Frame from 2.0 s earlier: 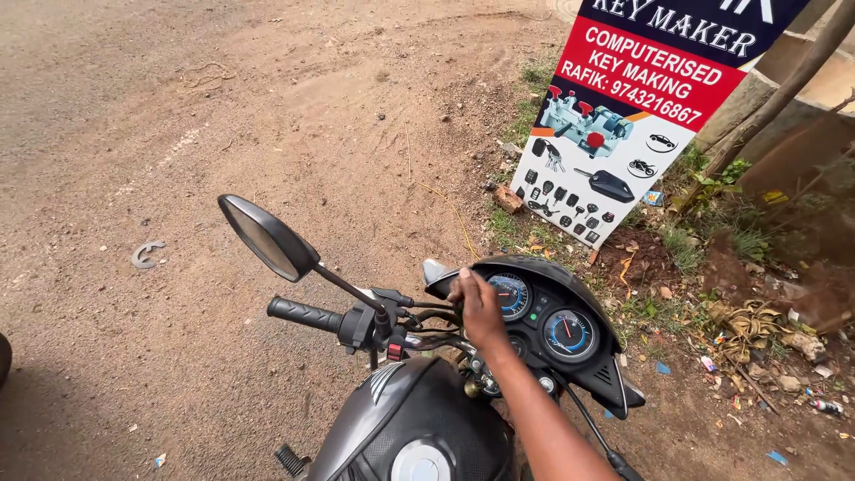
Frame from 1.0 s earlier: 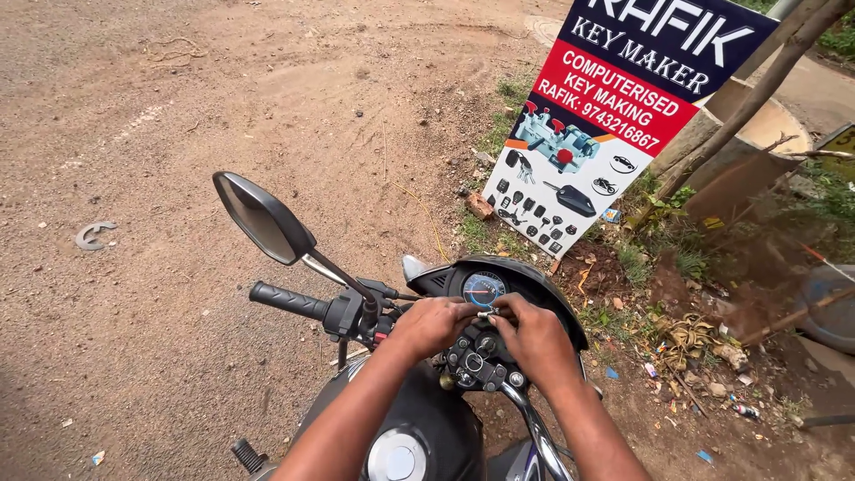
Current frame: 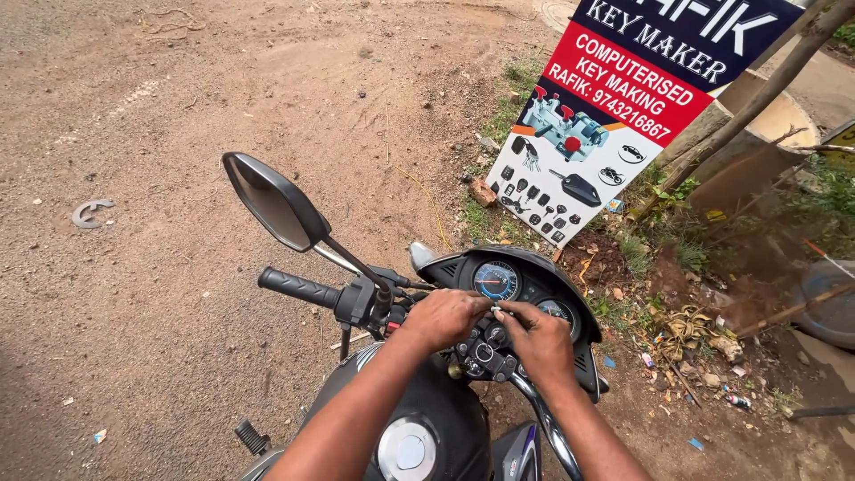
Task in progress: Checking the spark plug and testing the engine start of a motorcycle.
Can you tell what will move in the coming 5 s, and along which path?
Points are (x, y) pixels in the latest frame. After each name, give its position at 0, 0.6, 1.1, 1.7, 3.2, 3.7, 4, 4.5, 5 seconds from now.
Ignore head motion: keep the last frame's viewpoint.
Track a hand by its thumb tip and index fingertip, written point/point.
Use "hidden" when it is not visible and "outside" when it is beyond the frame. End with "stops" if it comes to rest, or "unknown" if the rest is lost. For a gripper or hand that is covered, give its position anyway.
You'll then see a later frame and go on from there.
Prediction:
left hand: (479, 315)/(492, 307) (479, 318)/(490, 314) (479, 321)/(491, 315) (480, 323)/(492, 316) (479, 331)/(491, 325) (470, 332)/(499, 325) unknown
right hand: (500, 317)/(503, 304) (501, 321)/(507, 312) (507, 324)/(509, 315) (511, 323)/(509, 318) (508, 331)/(510, 317) (506, 344)/(510, 340) (511, 352)/(512, 344) (503, 343)/(509, 340) (489, 350)/(495, 354)

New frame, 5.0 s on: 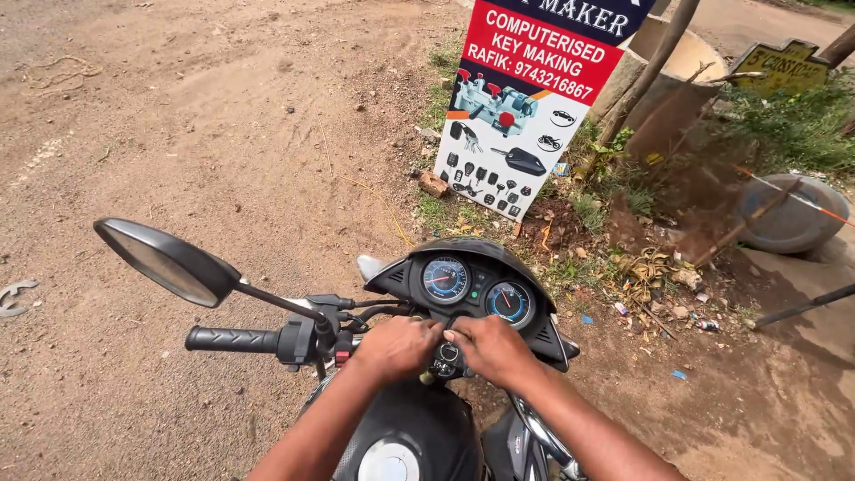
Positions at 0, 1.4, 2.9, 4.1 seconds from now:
left hand: (431, 342)/(434, 332) (426, 350)/(419, 349) (431, 358)/(424, 349) (271, 308)/(266, 299)
right hand: (447, 335)/(455, 338) (426, 277)/(411, 311) (419, 295)/(406, 309) outside/(611, 470)

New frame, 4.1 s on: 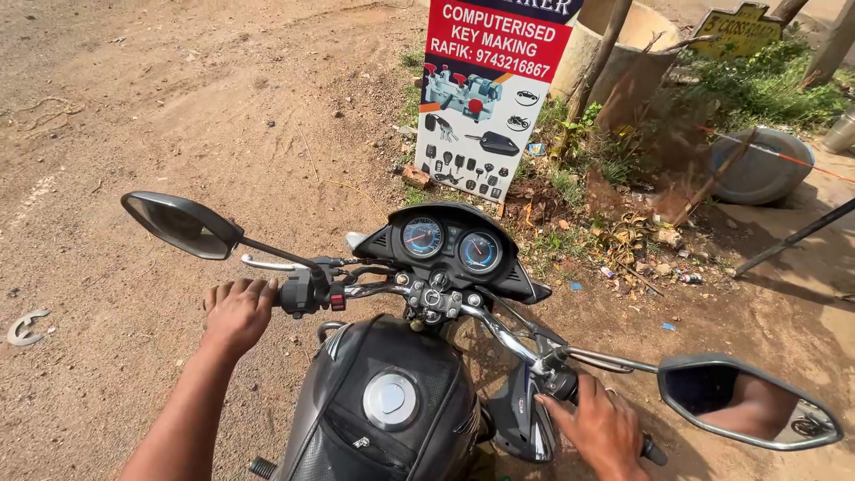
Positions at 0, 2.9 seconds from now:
black and grey motorcycle: (405, 354) (393, 340)
right hand: (543, 400)/(583, 384) (572, 382)/(586, 364)

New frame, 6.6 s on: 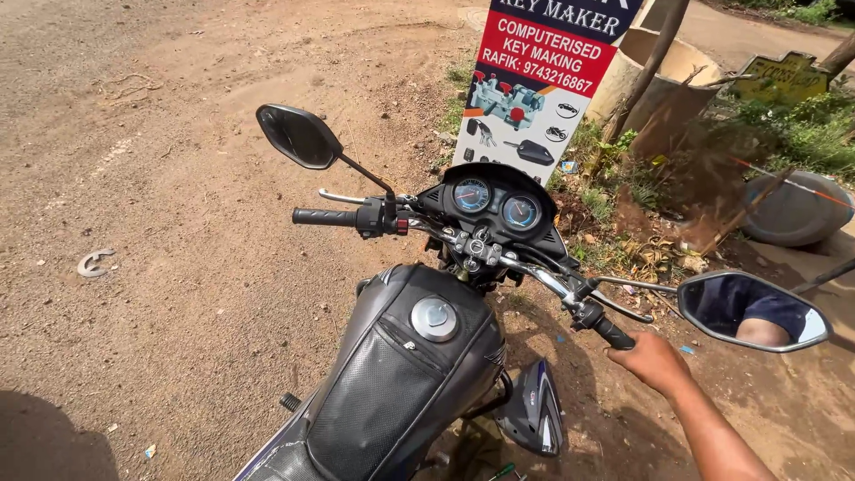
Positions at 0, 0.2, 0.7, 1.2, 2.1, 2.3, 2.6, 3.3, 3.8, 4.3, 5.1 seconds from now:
black and grey motorcycle: (444, 294) (441, 295) (438, 297) (429, 301) (423, 296) (426, 292) (428, 292) (415, 279) (423, 292) (437, 267) (428, 307)
right hand: (607, 354)/(617, 348) (609, 349)/(621, 341) (605, 358)/(616, 349) (599, 356)/(607, 347) (601, 350)/(613, 342) (600, 346)/(611, 338) (594, 347)/(605, 341) (569, 347)/(585, 346) (560, 362)/(574, 359) (606, 337)/(623, 334) (594, 366)/(601, 358)

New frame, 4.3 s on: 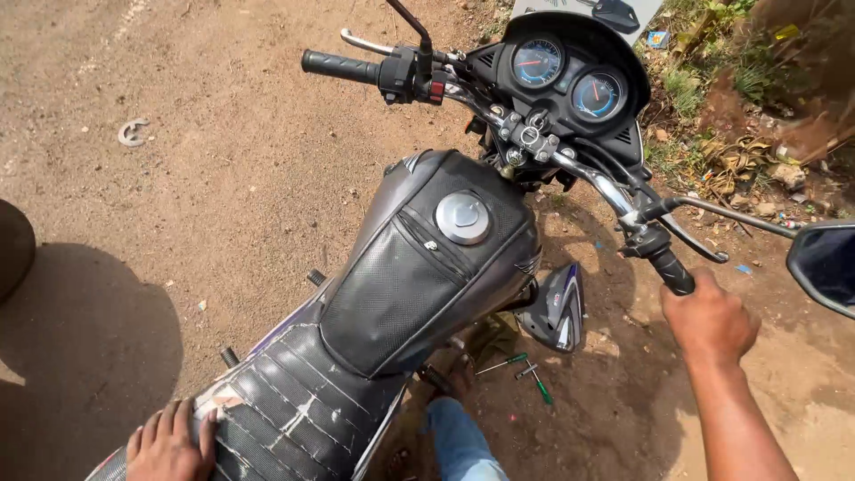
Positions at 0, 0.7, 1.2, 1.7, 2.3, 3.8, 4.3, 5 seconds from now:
black and grey motorcycle: (469, 200) (458, 247) (458, 237) (463, 230) (452, 230) (460, 202) (457, 235) (461, 228)
right hand: (670, 288)/(692, 285) (650, 321)/(659, 311) (648, 301)/(664, 288) (644, 293)/(656, 281) (620, 296)/(633, 293) (617, 286)/(641, 274) (654, 283)/(669, 274) (647, 279)/(659, 272)

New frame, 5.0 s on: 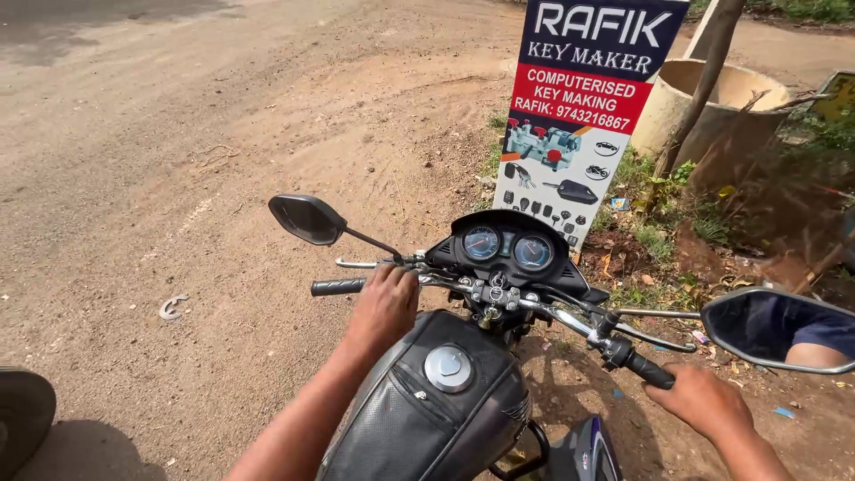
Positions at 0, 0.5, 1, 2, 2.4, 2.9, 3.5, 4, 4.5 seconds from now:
black and grey motorcycle: (458, 345) (461, 350) (461, 356) (466, 361) (470, 357) stops
thin black cable with metal tip: hidden hidden (432, 309) (438, 318) (447, 332) (447, 335) stops
left hand: (409, 299)/(405, 282) (421, 267)/(409, 272) (420, 321)/(413, 338) (432, 328)/(440, 342) (439, 345)/(440, 362) (440, 348)/(444, 368) (441, 348)/(445, 368) (447, 347)/(454, 368) (445, 350)/(452, 372)
right hand: (647, 395)/(660, 387) (650, 400)/(664, 391) (659, 402)/(672, 397) (667, 400)/(681, 384) (664, 392)/(679, 380) (666, 382)/(681, 365) (669, 378)/(683, 356) (674, 384)/(698, 377) (672, 385)/(694, 371)

